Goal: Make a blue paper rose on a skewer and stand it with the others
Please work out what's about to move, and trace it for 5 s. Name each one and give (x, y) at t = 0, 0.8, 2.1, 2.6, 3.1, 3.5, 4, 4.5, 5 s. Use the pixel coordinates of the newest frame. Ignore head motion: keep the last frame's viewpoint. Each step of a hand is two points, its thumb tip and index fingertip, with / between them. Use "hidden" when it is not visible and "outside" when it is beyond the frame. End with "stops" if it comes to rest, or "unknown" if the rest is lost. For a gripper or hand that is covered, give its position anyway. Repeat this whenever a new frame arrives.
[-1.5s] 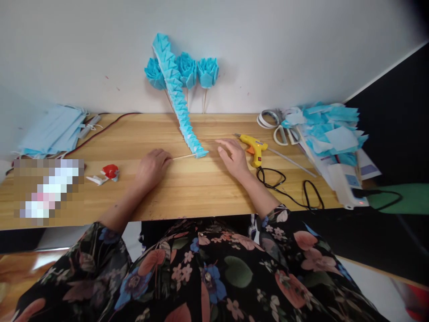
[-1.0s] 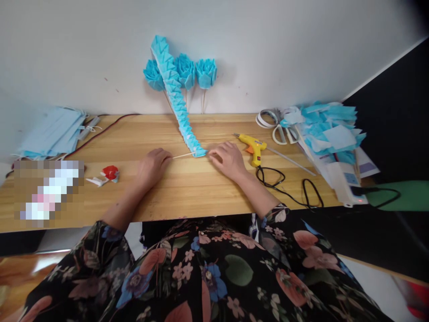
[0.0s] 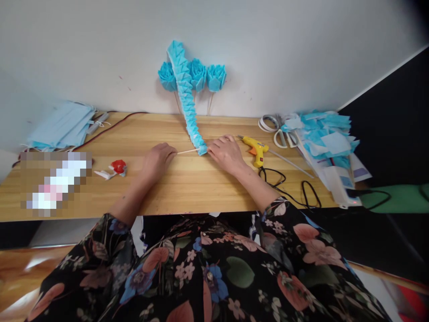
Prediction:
wooden skewer: (183, 152) (182, 156) (184, 161) (183, 162) (182, 158) (179, 154) (175, 145) stops
left hand: (175, 152)/(176, 156) (174, 156)/(175, 160) (178, 158)/(176, 162) (176, 157)/(175, 161) (174, 156)/(175, 155) (172, 154)/(171, 146) (168, 153)/(169, 156) stops
right hand: (208, 149)/(209, 153) (216, 131)/(211, 126) (205, 152)/(200, 138) (204, 152)/(200, 139) (205, 145)/(202, 130) (201, 133)/(200, 123) (210, 131)/(210, 122) (193, 186)/(195, 160) (192, 197)/(194, 168)

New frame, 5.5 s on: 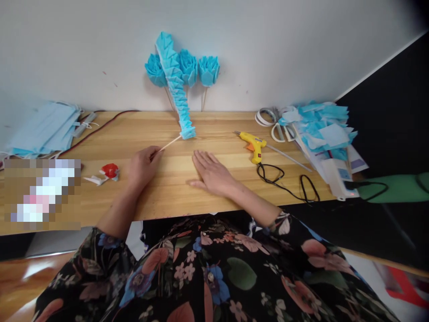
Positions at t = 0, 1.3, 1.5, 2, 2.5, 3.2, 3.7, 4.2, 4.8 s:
right hand: (188, 182)/(193, 155) (191, 176)/(198, 151) (181, 197)/(181, 166) (180, 214)/(178, 179) (191, 179)/(194, 154) (199, 179)/(198, 161) (198, 174)/(200, 158) (195, 166)/(199, 151) (202, 153)/(203, 148)

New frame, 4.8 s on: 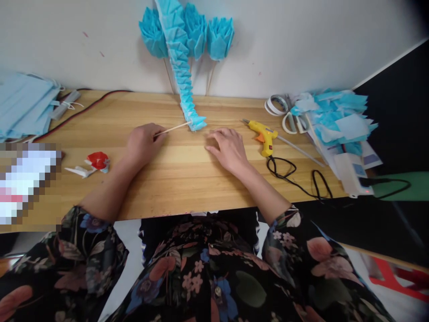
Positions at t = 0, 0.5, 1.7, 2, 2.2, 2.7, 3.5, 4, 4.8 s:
right hand: (206, 143)/(207, 138) (220, 134)/(220, 139) (216, 145)/(214, 150) (217, 145)/(216, 150) (231, 137)/(229, 141) (224, 146)/(223, 150) (235, 149)/(236, 152) (275, 168)/(277, 175) (267, 249)/(265, 238)

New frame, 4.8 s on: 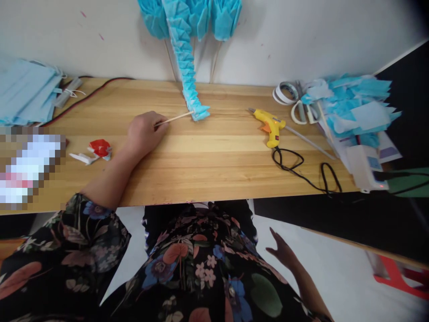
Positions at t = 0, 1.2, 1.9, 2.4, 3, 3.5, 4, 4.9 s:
wooden skewer: (172, 120) (174, 118) (173, 119) (172, 119) (173, 122) (174, 123) (171, 123) (169, 133)
left hand: (165, 124)/(167, 128) (165, 121)/(171, 120) (168, 121)/(170, 121) (165, 122)/(169, 122) (168, 124)/(170, 125) (169, 125)/(170, 125) (167, 123)/(165, 121) (207, 204)/(206, 206)
right hand: (269, 242)/(267, 231) (185, 161)/(187, 165) (292, 177)/(303, 182) (282, 242)/(282, 231) (214, 176)/(213, 177) (270, 205)/(270, 211) (270, 233)/(272, 228) (227, 198)/(208, 203)

